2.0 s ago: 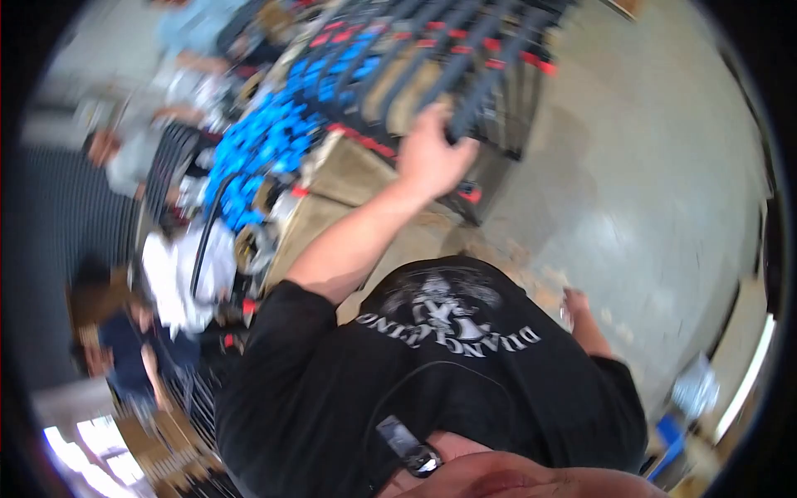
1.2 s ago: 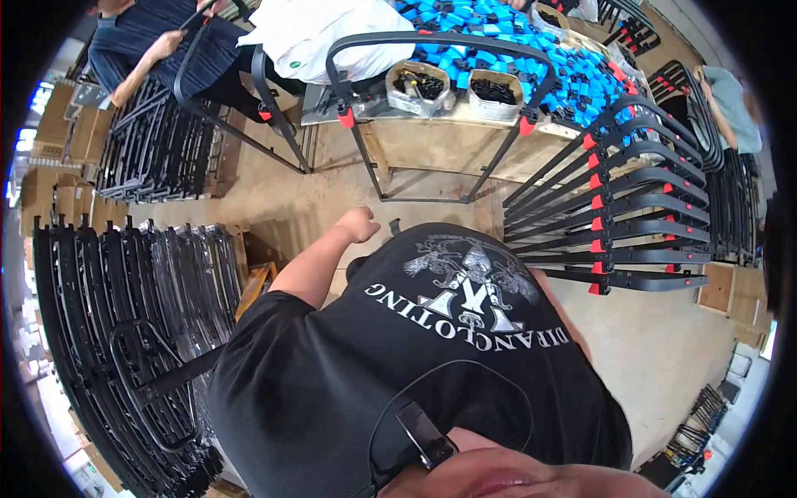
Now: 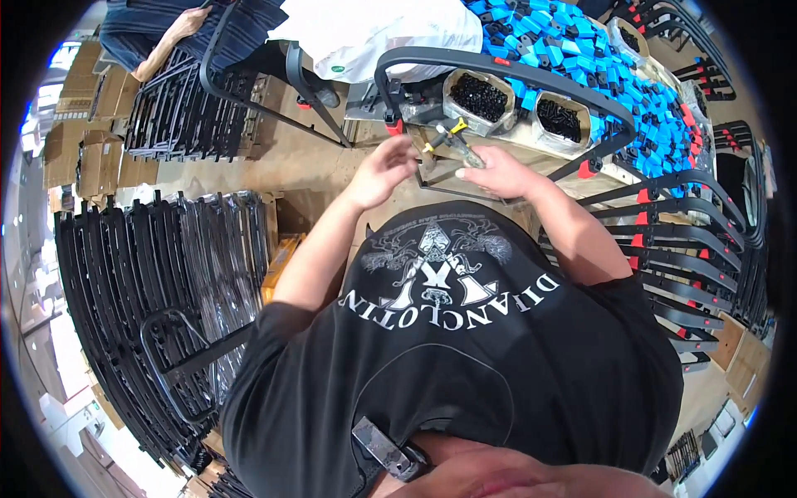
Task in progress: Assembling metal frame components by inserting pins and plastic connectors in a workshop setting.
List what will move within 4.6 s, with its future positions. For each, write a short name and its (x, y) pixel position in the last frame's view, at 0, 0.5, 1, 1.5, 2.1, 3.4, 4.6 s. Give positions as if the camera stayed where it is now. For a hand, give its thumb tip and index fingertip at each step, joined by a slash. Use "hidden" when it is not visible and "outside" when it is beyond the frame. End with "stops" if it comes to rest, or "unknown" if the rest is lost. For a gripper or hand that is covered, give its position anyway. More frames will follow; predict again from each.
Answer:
yellow and black T-handle wrench: (448, 132) (416, 162) (361, 126) (367, 114) (375, 124) (368, 126) (365, 125)
metal ratchet wrench: (466, 152) (453, 153) (446, 162) (476, 199) (468, 207) (405, 156) (400, 148)
left hand: (406, 177)/(406, 154) (403, 163)/(408, 146) (362, 127)/(359, 116) (373, 109)/(372, 112) (374, 111)/(377, 110) (383, 114)/(377, 119) (382, 115)/(375, 120)
right hand: (463, 172)/(469, 169) (441, 173)/(443, 176) (431, 174)/(437, 170) (462, 210)/(465, 218) (454, 215)/(457, 216) (400, 137)/(403, 142) (393, 151)/(400, 155)

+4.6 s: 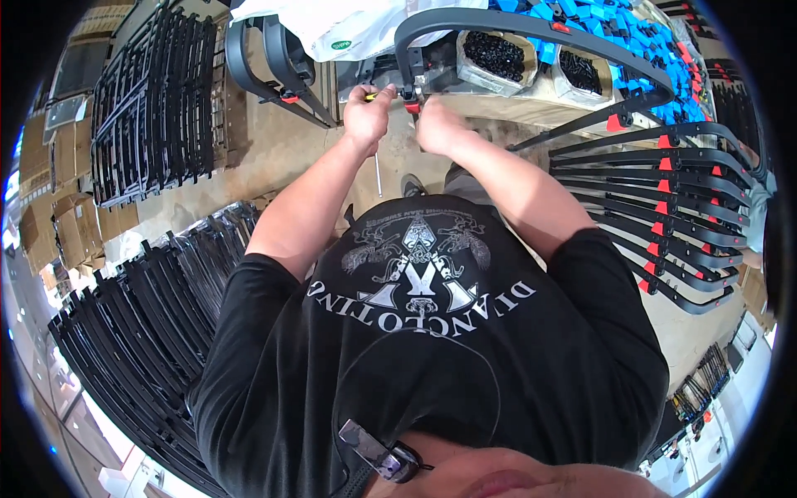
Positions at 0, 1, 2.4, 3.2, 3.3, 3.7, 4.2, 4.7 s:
yellow and black T-handle wrench: (372, 103) (368, 107) (368, 106) (365, 101) (367, 102) (364, 106) (369, 103) (440, 123)
metal ratchet wrench: (421, 122) (419, 141) (418, 132) (418, 126) (420, 123) (416, 119) (482, 131) (542, 165)
left hand: (391, 87)/(381, 95) (388, 92)/(379, 99) (385, 91)/(377, 99) (387, 98)/(370, 99) (387, 116)/(373, 114) (393, 144)/(380, 140) (390, 97)/(379, 110) (437, 135)/(437, 137)
right hand: (414, 127)/(422, 130) (410, 126)/(409, 128) (406, 139)/(417, 131) (398, 137)/(406, 140) (400, 138)/(408, 141) (397, 131)/(405, 141) (466, 141)/(471, 145) (537, 172)/(532, 176)

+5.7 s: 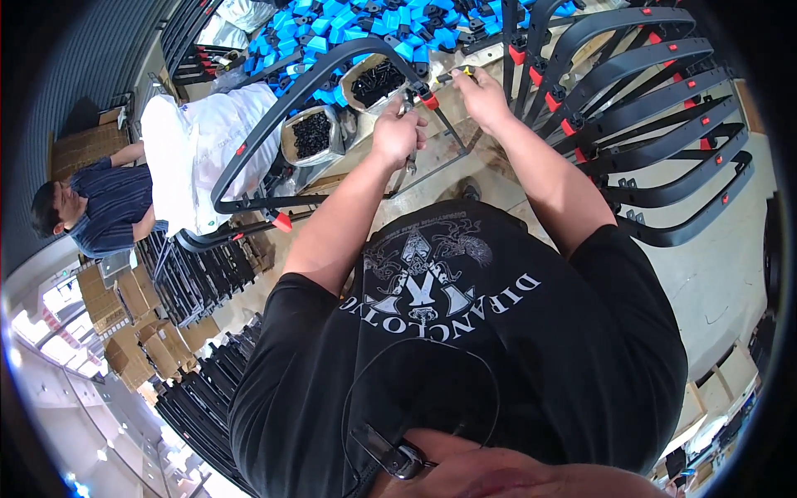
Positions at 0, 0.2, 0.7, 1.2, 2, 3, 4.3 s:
metal ratchet wrench: (406, 124) (418, 130) (424, 117) (428, 118) (411, 102) (410, 95) (436, 123)
left hand: (418, 114)/(400, 97) (423, 108)/(415, 98) (422, 100)/(428, 105) (426, 104)/(432, 107) (429, 99)/(439, 105) (444, 105)/(447, 114) (451, 122)/(432, 123)
right hand: (455, 74)/(456, 81) (454, 65)/(450, 79) (453, 61)/(448, 81) (452, 63)/(453, 80) (454, 66)/(453, 83) (436, 78)/(456, 92) (442, 86)/(452, 94)

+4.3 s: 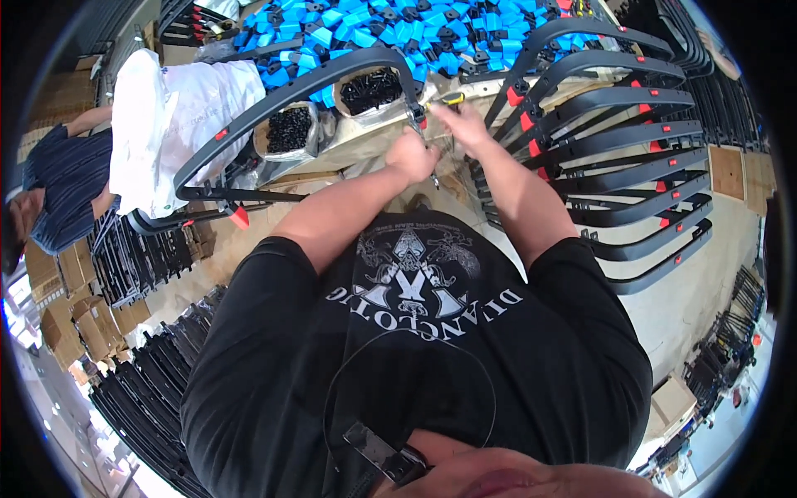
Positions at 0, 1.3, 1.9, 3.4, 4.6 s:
black U-shaped metal frame with red clips: (255, 113) (255, 113) (255, 113) (264, 130) (281, 126)
yellow and black T-handle wrench: (451, 102) (471, 101) (258, 145) stops
metal ratchet wrench: (425, 149) (279, 151) stops
left hand: (433, 148)/(413, 144) (303, 154)/(290, 151) (290, 244)/(291, 240) (246, 202)/(243, 214) (264, 200)/(258, 192)
right hand: (433, 111)/(438, 119) (454, 106)/(479, 95) (300, 136)/(311, 131) (422, 112)/(424, 128) (429, 138)/(449, 143)

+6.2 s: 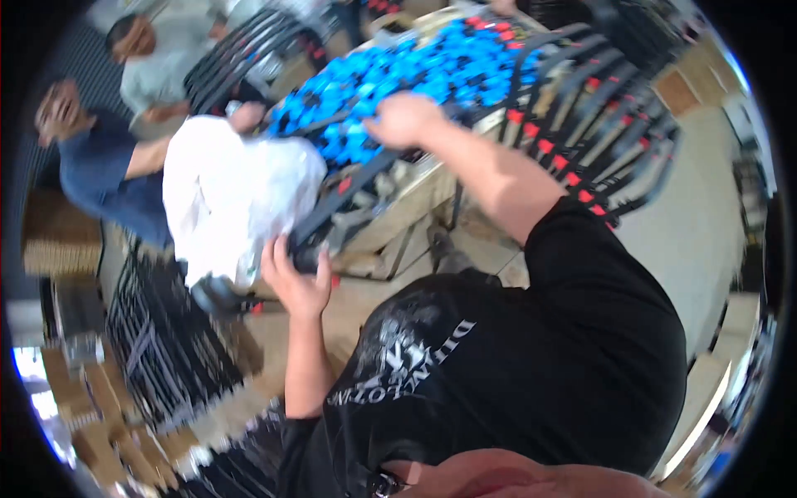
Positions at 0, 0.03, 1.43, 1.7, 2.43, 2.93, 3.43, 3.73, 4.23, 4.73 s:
black U-shaped metal frame with red clips: (349, 186) (350, 195) (618, 259) (645, 252) (634, 181) (619, 162) (639, 168) (634, 293) stops
left hand: (317, 259)/(287, 245) (317, 259)/(290, 243) (607, 274)/(607, 272) (614, 254)/(613, 252) (656, 227)/(654, 231) (653, 211)/(649, 213) (653, 215)/(646, 211) (629, 239)/(615, 235) (519, 372)/(510, 372) (464, 424)/(462, 425)
right hand: (369, 122)/(389, 119) (374, 131)/(395, 129) (698, 286)/(685, 291) (715, 270)/(704, 271) (684, 148)/(677, 151) (675, 129)/(668, 132) (677, 132)/(670, 132) (655, 208)/(651, 207) (535, 214)/(531, 207) (420, 284)/(416, 278)

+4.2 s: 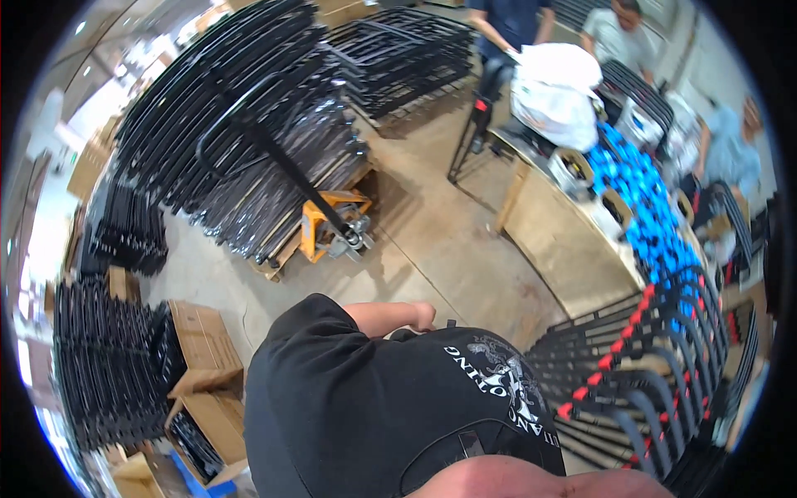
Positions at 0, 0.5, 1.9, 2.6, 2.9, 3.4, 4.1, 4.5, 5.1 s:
black U-shaped metal frame with red clips: (492, 87) (492, 87) (507, 49) (497, 42) (476, 42) (497, 98) (572, 129) (581, 119) (578, 120)
left hand: (428, 331)/(425, 324) (380, 268)/(374, 271) (364, 144)/(363, 145) (388, 149)/(386, 149) (394, 144)/(391, 146) (427, 104)/(425, 94) (523, 92)/(518, 100) (538, 86)/(534, 94) (538, 88)/(537, 93)
right hand: (577, 332)/(579, 331) (508, 233)/(510, 232) (495, 67)/(500, 73) (479, 64)/(480, 70) (458, 84)/(458, 91) (548, 150)/(556, 152) (622, 192)/(628, 193) (630, 180)/(635, 177) (575, 174)/(582, 179)

